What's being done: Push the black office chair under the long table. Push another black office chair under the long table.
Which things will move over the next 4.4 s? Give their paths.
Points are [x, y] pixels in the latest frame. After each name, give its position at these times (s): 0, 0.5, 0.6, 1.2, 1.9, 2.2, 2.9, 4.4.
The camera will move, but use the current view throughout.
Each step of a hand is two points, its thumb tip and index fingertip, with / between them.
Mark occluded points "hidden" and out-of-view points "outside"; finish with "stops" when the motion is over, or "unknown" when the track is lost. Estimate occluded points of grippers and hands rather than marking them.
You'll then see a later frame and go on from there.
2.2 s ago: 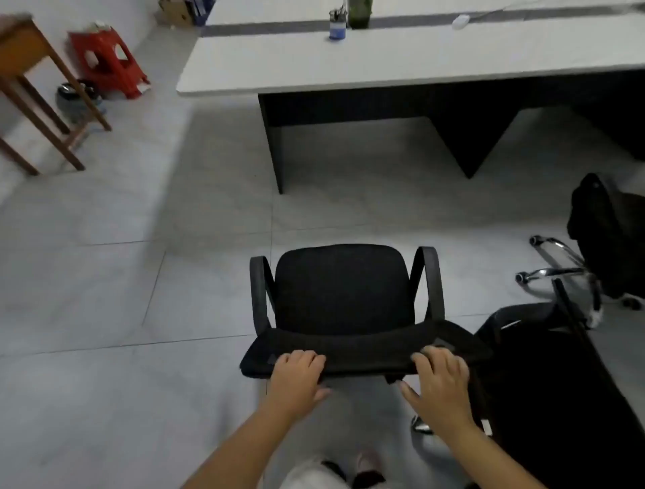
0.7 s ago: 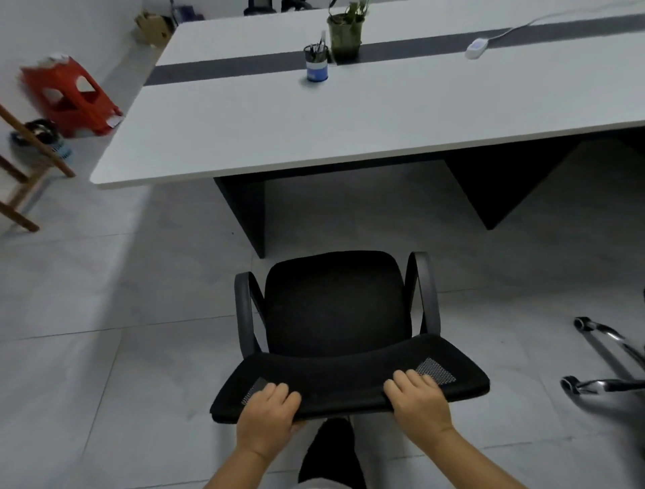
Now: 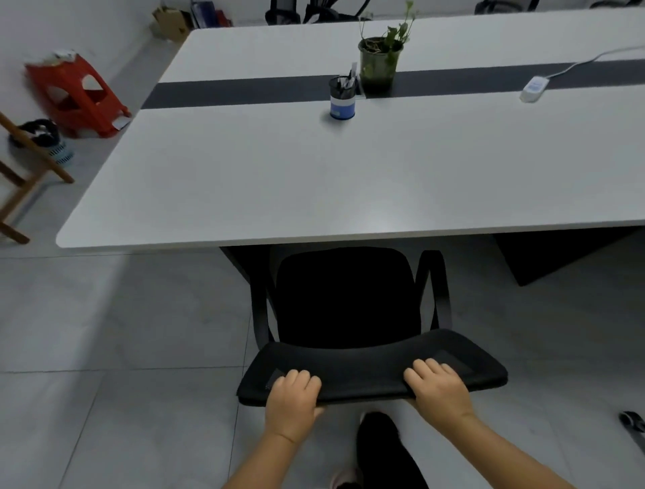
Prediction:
black office chair with black base: [353, 328] [331, 301] [331, 303] [331, 295] [319, 292] [323, 284] stops
left hand: [326, 449]/[311, 412] [292, 369]/[282, 339] [288, 357]/[280, 327] [286, 256]/[273, 257] [303, 281]/[302, 268] [383, 345]/[395, 337] outside unknown
right hand: [423, 413]/[418, 394] [379, 314]/[371, 328] [373, 308]/[365, 320] [353, 257]/[346, 266] [334, 301]/[349, 279] [413, 371]/[435, 356] outside unknown

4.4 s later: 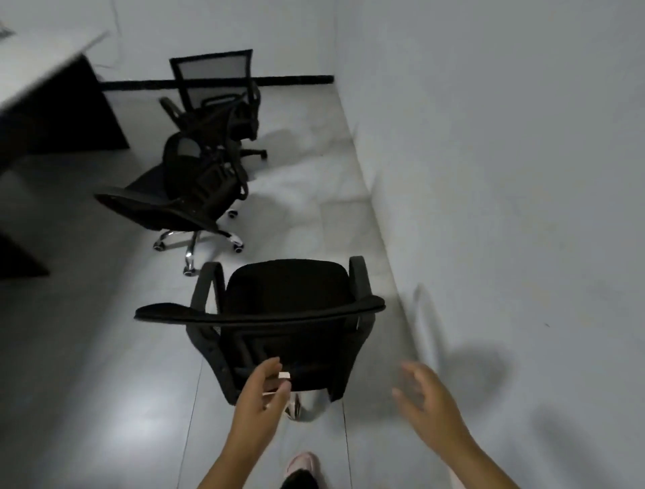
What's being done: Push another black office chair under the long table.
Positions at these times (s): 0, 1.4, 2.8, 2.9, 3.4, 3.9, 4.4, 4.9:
black mesh office chair with chrome base: [282, 323] [263, 309] [145, 276] [139, 274] [67, 283] [7, 295] outside outside
left hand: [285, 384]/[282, 360] [284, 272]/[272, 295] [110, 194]/[110, 227] [101, 186]/[103, 219] outside outside outside outside
right hand: [392, 390]/[392, 364] [318, 242]/[317, 224] [141, 177]/[151, 172] [137, 180]/[141, 168] [19, 167]/[50, 177] outside outside outside

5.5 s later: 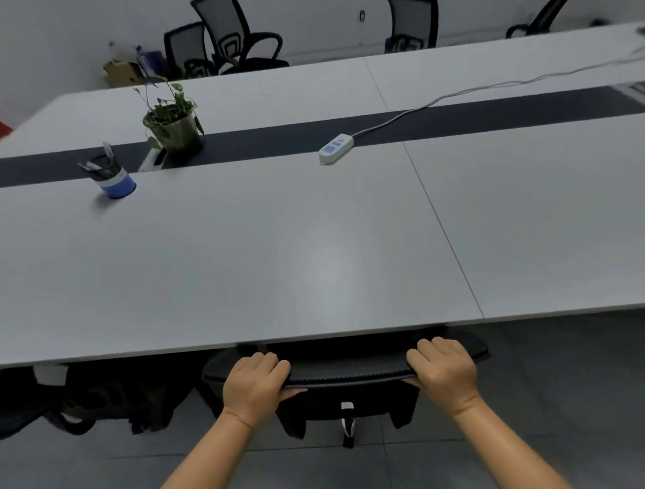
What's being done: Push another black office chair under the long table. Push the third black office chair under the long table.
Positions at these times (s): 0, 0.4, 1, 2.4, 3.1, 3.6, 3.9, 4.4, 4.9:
left hand: [309, 366]/[275, 374] [314, 374]/[284, 382] outside unknown
right hand: [395, 339]/[421, 361] [402, 353]/[420, 366] outside unknown

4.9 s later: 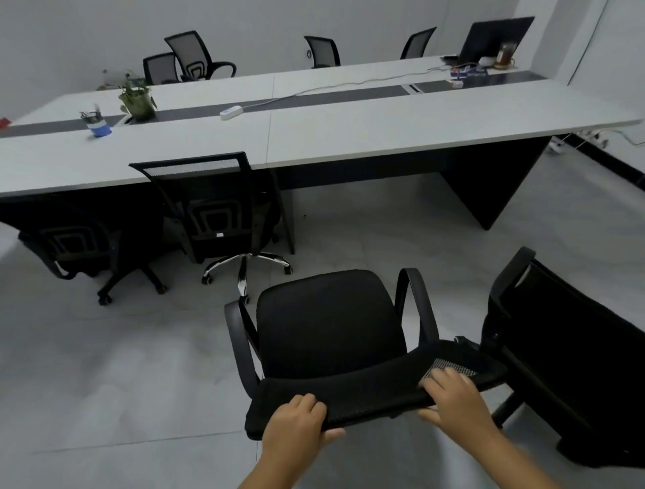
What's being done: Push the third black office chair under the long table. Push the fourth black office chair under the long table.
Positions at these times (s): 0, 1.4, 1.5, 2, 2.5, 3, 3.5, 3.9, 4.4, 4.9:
black mesh office chair with chrome base: [338, 353] [331, 281] [335, 275] [352, 248] [364, 220] [351, 199] [348, 187] [351, 183] [391, 195] [391, 195]
left hand: [345, 464]/[318, 440] [283, 251]/[271, 264] [281, 244]/[271, 256] [306, 206]/[294, 223] [341, 183]/[325, 200] [336, 164]/[320, 180] [329, 145]/[317, 155] [333, 144]/[322, 151] [359, 177]/[362, 173] [421, 225]/[428, 225]
right hand: [417, 443]/[431, 409] [356, 294]/[359, 283] [347, 288]/[354, 277] [374, 254]/[373, 240] [395, 215]/[399, 203] [389, 189]/[388, 178] [379, 151]/[378, 157] [386, 157]/[383, 155] [388, 194]/[394, 193] [457, 280]/[474, 286]

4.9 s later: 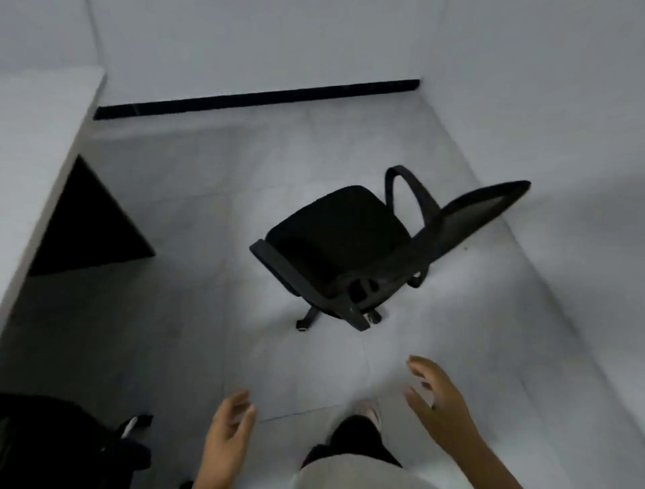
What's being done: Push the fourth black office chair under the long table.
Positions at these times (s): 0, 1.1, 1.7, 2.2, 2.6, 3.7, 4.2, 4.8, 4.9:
black mesh office chair with black base: [358, 252] [358, 252] [374, 243] [366, 226] [346, 214] [258, 206] [238, 201] [178, 222] [168, 222]
left hand: [253, 412]/[253, 396] [494, 255]/[495, 240] [469, 213]/[439, 253] [457, 209]/[438, 211] [434, 198]/[425, 198] [326, 161]/[321, 161] [279, 134]/[283, 171] [202, 167]/[212, 205] [186, 176]/[196, 215]
right hand: [403, 383]/[404, 359] [583, 266]/[578, 252] [484, 222]/[491, 213] [474, 184]/[472, 164] [439, 156]/[436, 138] [305, 125]/[297, 108] [266, 121]/[267, 115] [208, 149]/[213, 137] [192, 137]/[203, 142]

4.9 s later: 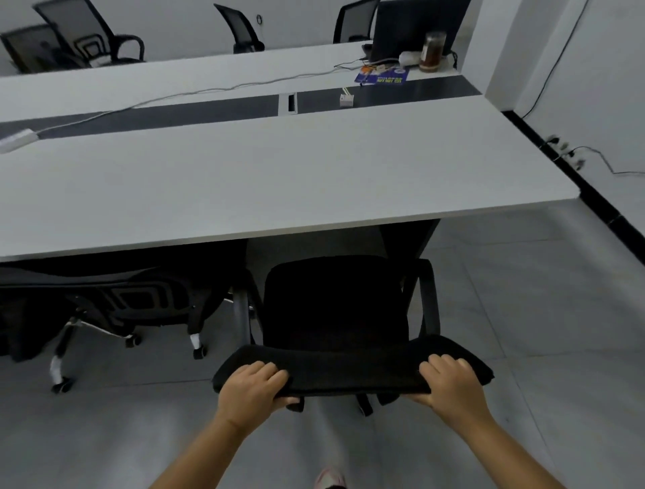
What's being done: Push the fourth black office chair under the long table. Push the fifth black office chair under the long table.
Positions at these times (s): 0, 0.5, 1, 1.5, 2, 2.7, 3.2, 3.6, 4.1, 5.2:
black mesh office chair with black base: [341, 333] [335, 280] [350, 259] [359, 241] [357, 247] [455, 230] hidden hidden hidden hidden
left hand: [302, 381]/[280, 390] [294, 293]/[271, 304] [320, 254]/[294, 271] [331, 228]/[304, 245] [337, 229]/[319, 251] [509, 287]/[524, 279] [636, 234]/outside outside [618, 115]/[615, 113] [499, 52]/[500, 49]
right hand: [399, 374]/[428, 382] [373, 319]/[400, 312] [385, 260]/[412, 264] [391, 217]/[412, 231] [395, 247]/[407, 235] [602, 364]/[603, 357] outside outside outside [539, 49]/[536, 47]

